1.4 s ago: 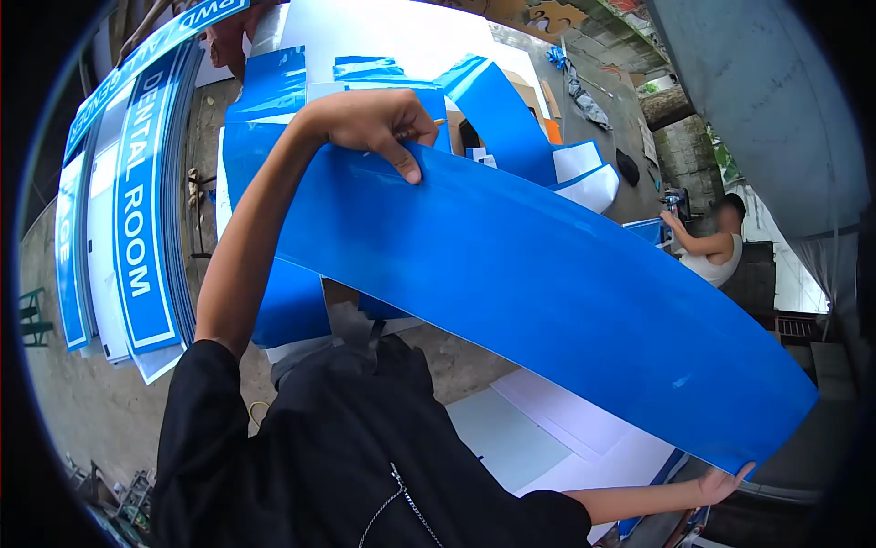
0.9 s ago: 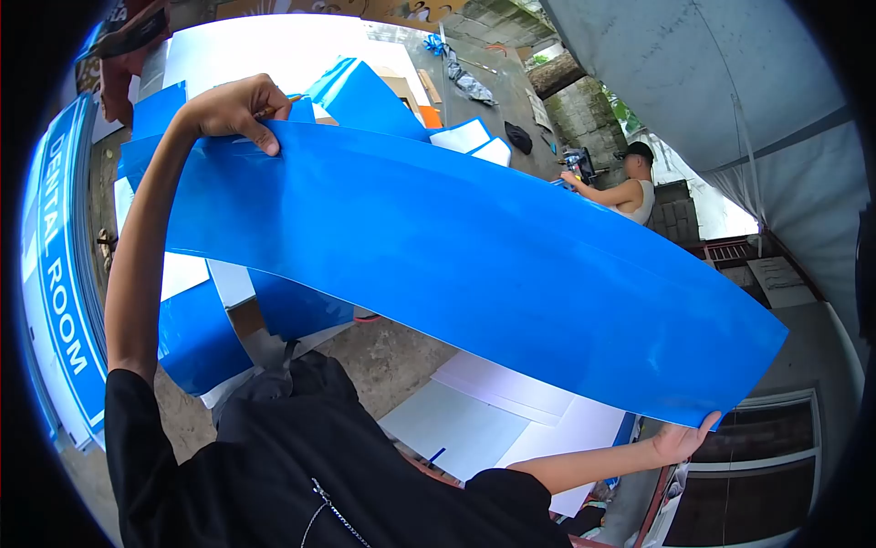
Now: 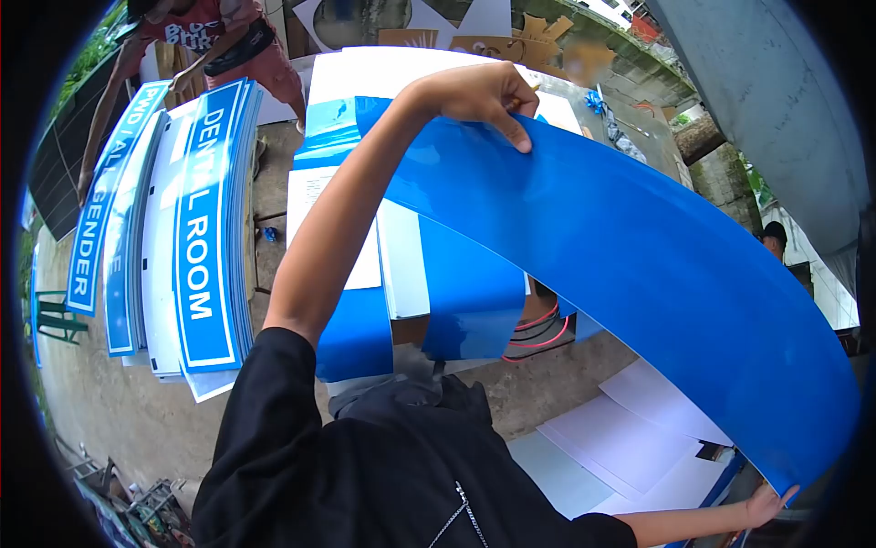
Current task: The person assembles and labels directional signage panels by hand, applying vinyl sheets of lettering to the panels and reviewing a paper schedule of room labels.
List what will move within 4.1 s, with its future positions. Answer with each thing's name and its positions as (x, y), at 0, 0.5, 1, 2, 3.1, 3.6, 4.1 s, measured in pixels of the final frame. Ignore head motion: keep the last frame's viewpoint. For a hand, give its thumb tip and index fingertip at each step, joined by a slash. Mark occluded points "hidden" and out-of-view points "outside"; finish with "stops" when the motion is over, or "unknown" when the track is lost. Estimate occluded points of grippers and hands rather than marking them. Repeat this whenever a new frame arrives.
long blue vinyl sheet: (623, 247) (622, 229) (598, 238) (617, 290) (653, 291) (732, 346) (546, 253)
yellow pencil: (534, 88) hidden hidden hidden hidden hidden (394, 221)
left hand: (531, 148)/(517, 130) (547, 128)/(536, 111) (547, 142)/(540, 129) (552, 186)/(548, 185) (526, 157)/(517, 153) (527, 163)/(513, 158) (424, 240)/(413, 242)
right hand: (793, 489)/(801, 464) (801, 469)/(807, 447) (802, 468)/(807, 452) unknown

